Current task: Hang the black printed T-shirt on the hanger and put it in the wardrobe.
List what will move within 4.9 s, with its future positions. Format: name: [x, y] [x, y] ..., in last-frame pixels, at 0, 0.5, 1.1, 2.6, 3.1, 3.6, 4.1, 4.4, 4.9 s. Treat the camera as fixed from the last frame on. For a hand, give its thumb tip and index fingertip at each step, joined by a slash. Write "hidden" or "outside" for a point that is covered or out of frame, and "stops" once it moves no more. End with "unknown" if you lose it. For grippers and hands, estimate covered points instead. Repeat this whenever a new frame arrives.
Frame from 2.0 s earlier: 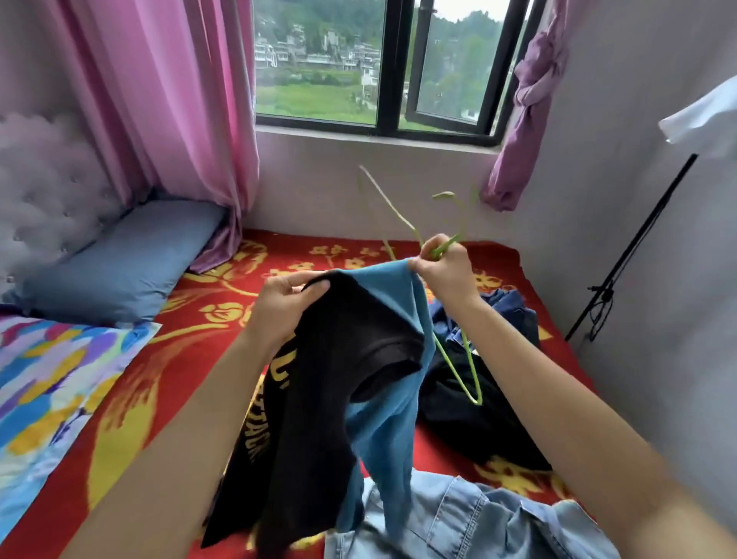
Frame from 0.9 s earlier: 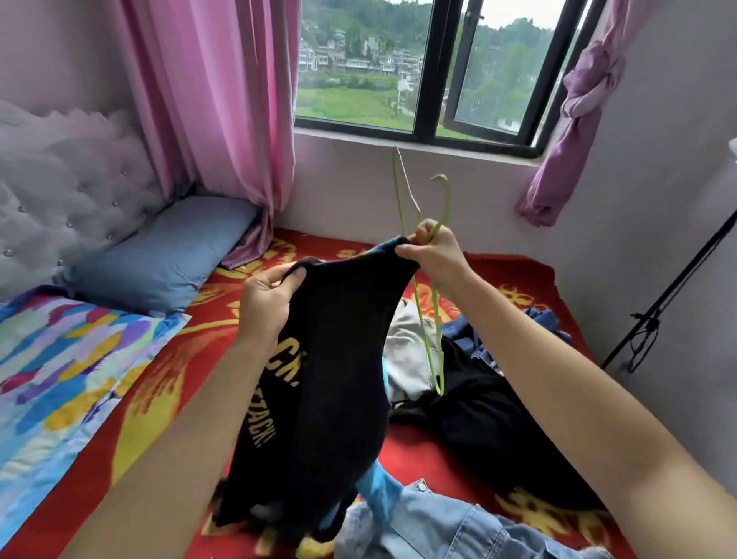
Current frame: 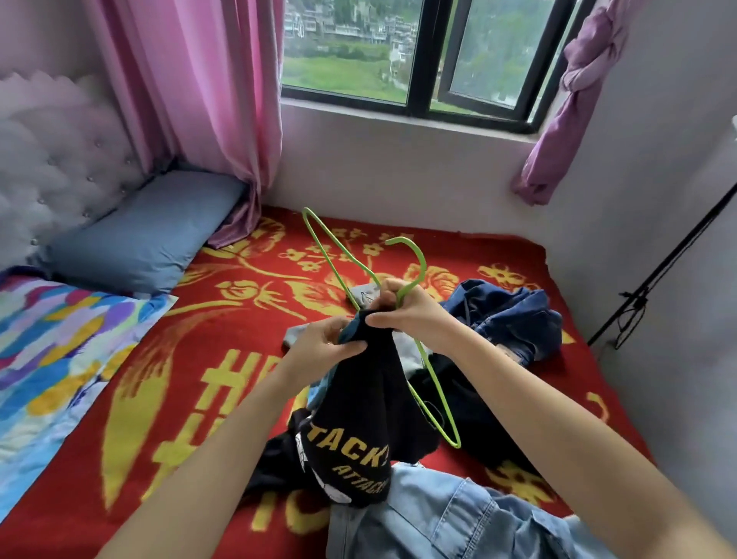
black and teal printed T-shirt: [363, 421] [347, 450] [349, 459] [343, 469] [360, 475] [383, 411] [408, 443] [413, 424] [391, 410]
green hanger: [386, 317] [476, 384] [497, 402] [471, 419] [437, 418] [491, 399] [531, 392] [554, 412] [502, 376]
left hand: [366, 344]/[367, 337] [333, 403]/[340, 387] [322, 416]/[333, 397] [323, 432]/[333, 411] [386, 433]/[384, 412] [345, 310]/[336, 286] [351, 392]/[336, 424] [357, 278]/[362, 302] [380, 289]/[367, 264]
right hand: [368, 321]/[391, 304] [459, 361]/[449, 367] [495, 370]/[508, 393] [473, 392]/[486, 415] [432, 366]/[438, 408] [505, 354]/[494, 386] [539, 345]/[534, 384] [559, 367]/[552, 403] [514, 338]/[503, 373]

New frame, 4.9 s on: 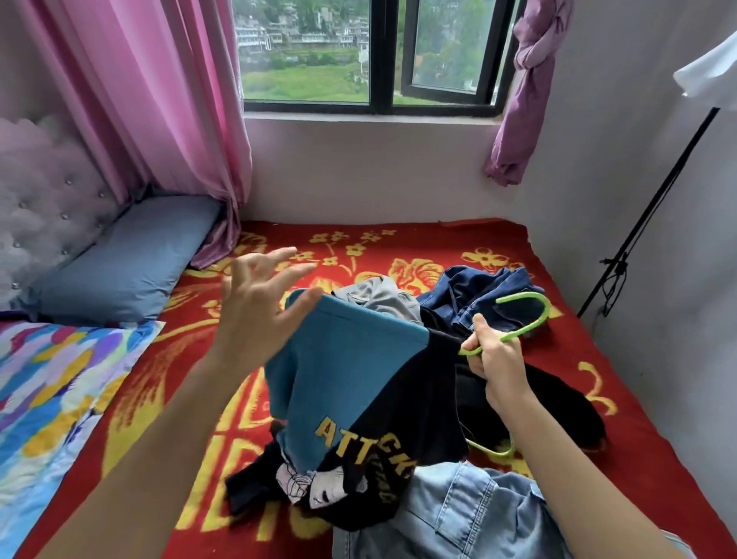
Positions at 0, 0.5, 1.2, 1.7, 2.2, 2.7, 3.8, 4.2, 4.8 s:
black and teal printed T-shirt: [363, 403] [342, 421] [292, 380] [289, 405] [311, 392] [299, 347] [216, 399] outside hidden
green hanger: [466, 355] [424, 351] [341, 256] [295, 294] [355, 238] [305, 153] [173, 198] outside hidden
left hand: [323, 285]/[314, 264] [358, 336]/[356, 331] [246, 268]/[253, 251] [218, 307]/[213, 292] [161, 309]/[166, 280] [117, 235]/[128, 223] outside unknown
right hand: [475, 316]/[466, 351] [425, 303]/[422, 313] [389, 402]/[388, 391] [425, 319]/[408, 309] [395, 245]/[406, 254] [390, 171]/[385, 150] [264, 223]/[310, 235] outside unknown

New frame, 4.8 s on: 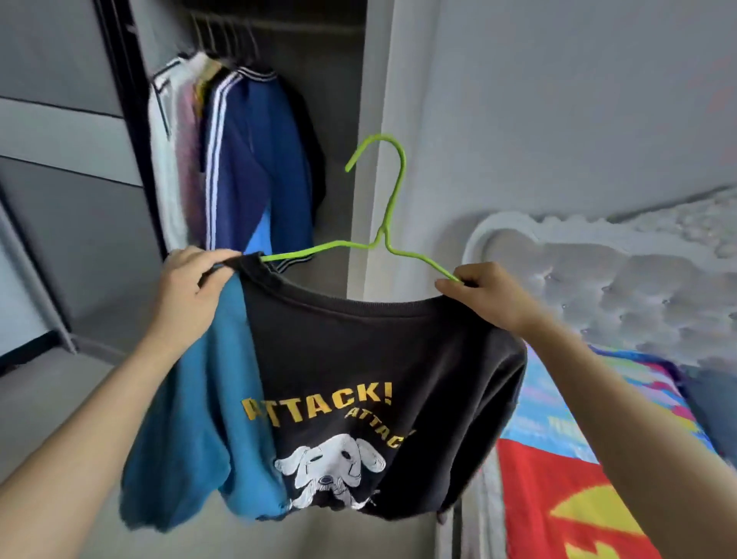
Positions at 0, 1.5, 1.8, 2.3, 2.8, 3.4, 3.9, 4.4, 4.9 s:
black and teal printed T-shirt: [334, 398] [262, 261] [285, 244] [285, 204] [238, 129] [248, 120] [243, 133] [247, 120] [247, 120]
green hanger: [380, 242] [272, 183] [290, 181] [288, 145] [244, 51] [249, 36] [245, 49] stops
left hand: [220, 267]/[232, 251] [216, 195]/[218, 189] [236, 170]/[237, 165] [231, 102]/[230, 89] [225, 92]/[227, 75] [219, 87]/[228, 79] [217, 84]/[225, 78] [256, 90]/[260, 93] [292, 111]/[302, 110]
right hand: [434, 282]/[471, 298] [279, 188]/[271, 180] [301, 189]/[299, 181] [296, 158]/[290, 155] [262, 63]/[252, 58] [257, 45]/[258, 39] [244, 49]/[255, 51] [322, 75]/[333, 67] [369, 107]/[377, 96]

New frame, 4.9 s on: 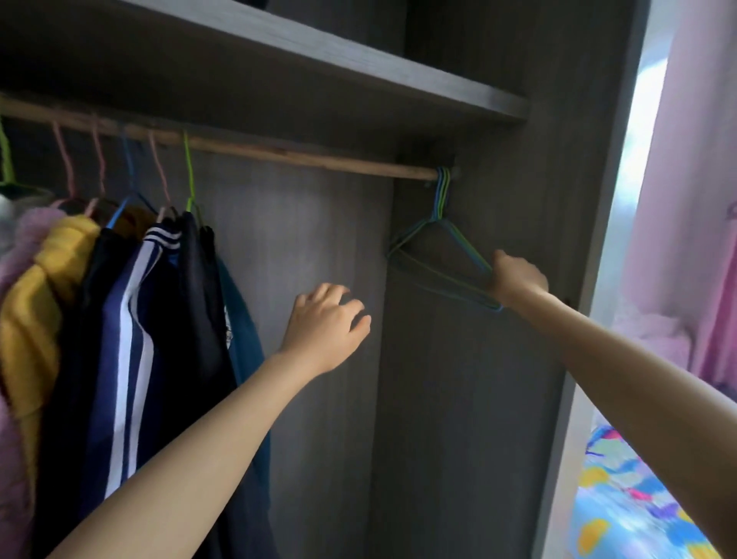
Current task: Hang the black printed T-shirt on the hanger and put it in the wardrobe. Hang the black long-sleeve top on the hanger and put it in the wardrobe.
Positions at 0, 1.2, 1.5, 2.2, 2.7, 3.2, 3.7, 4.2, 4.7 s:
blue hanger: [449, 254] [417, 236] [422, 236] [592, 524] outside hidden hidden hidden hidden
left hand: [367, 310]/[362, 300] [352, 330]/[346, 322] [365, 330]/[348, 295] [477, 482]/[451, 416] outside unknown
right hand: [499, 284]/[498, 265] [477, 257]/[483, 273] [505, 259]/[512, 283] outside unknown

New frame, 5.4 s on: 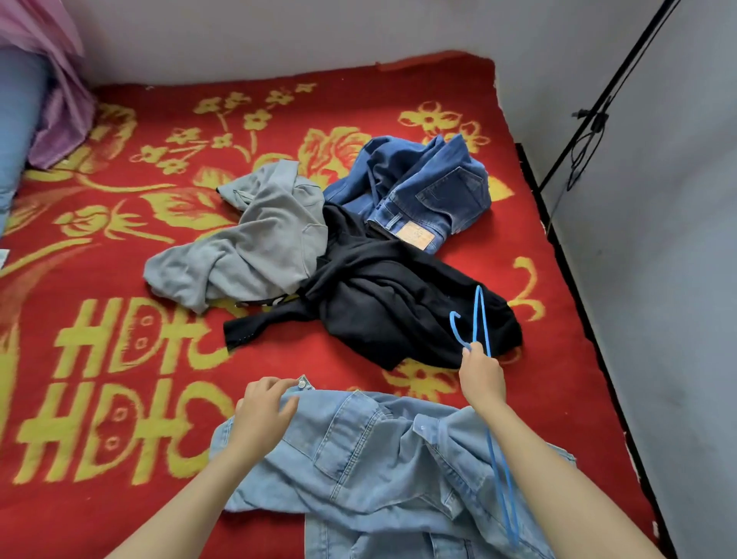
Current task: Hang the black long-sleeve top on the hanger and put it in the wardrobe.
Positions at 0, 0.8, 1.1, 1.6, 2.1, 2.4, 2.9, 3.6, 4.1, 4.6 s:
blue hanger: [487, 386] [443, 320] [440, 321] [491, 254] [526, 213] [466, 389] [384, 426] [414, 414] [380, 395] [268, 352]
black long-sleeve top: [403, 305] [404, 298] [404, 300] [412, 319] [361, 437] [286, 417] [275, 411] [303, 399] [280, 410] [256, 394]
left hand: [294, 389]/[295, 374] [265, 366]/[267, 362] [279, 377]/[284, 374] [334, 388]/[309, 330] [196, 377]/[185, 382] [164, 346]/[163, 313] [228, 478]/[227, 439] [224, 508]/[220, 476] [275, 491]/[253, 431] [198, 385]/[189, 403]
right hand: [470, 350]/[469, 356] [407, 321]/[408, 320] [422, 333]/[419, 331] [442, 259]/[459, 262] [447, 167]/[472, 175] [423, 313]/[423, 328] [362, 443]/[371, 448] [399, 449]/[388, 435] [369, 410]/[373, 410] [233, 288]/[248, 299]

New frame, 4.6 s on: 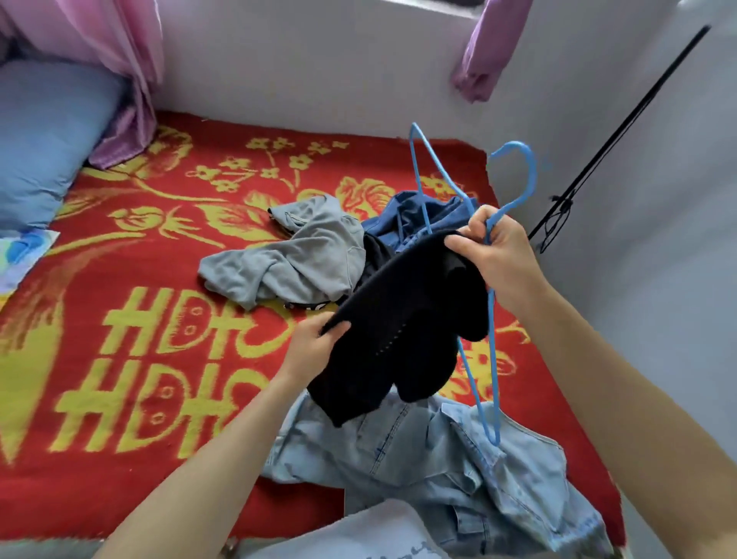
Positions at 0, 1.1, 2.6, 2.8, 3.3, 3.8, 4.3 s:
blue hanger: [472, 271] [489, 300] [411, 257] [391, 271] [397, 312] [447, 354] [456, 310]
black long-sleeve top: [397, 328] [386, 343] [291, 307] [306, 334] [322, 372] [323, 398] [316, 408]
left hand: [345, 324]/[346, 332] [342, 260]/[352, 255] [190, 195]/[207, 216] [237, 286]/[246, 303] [290, 353]/[291, 368] [275, 317]/[274, 335] [277, 325]/[280, 340]
right hand: [445, 239]/[482, 235] [448, 234]/[488, 232] [392, 196]/[407, 182] [365, 235]/[381, 222] [377, 274]/[395, 264] [426, 308]/[442, 317] [452, 271]/[463, 302]

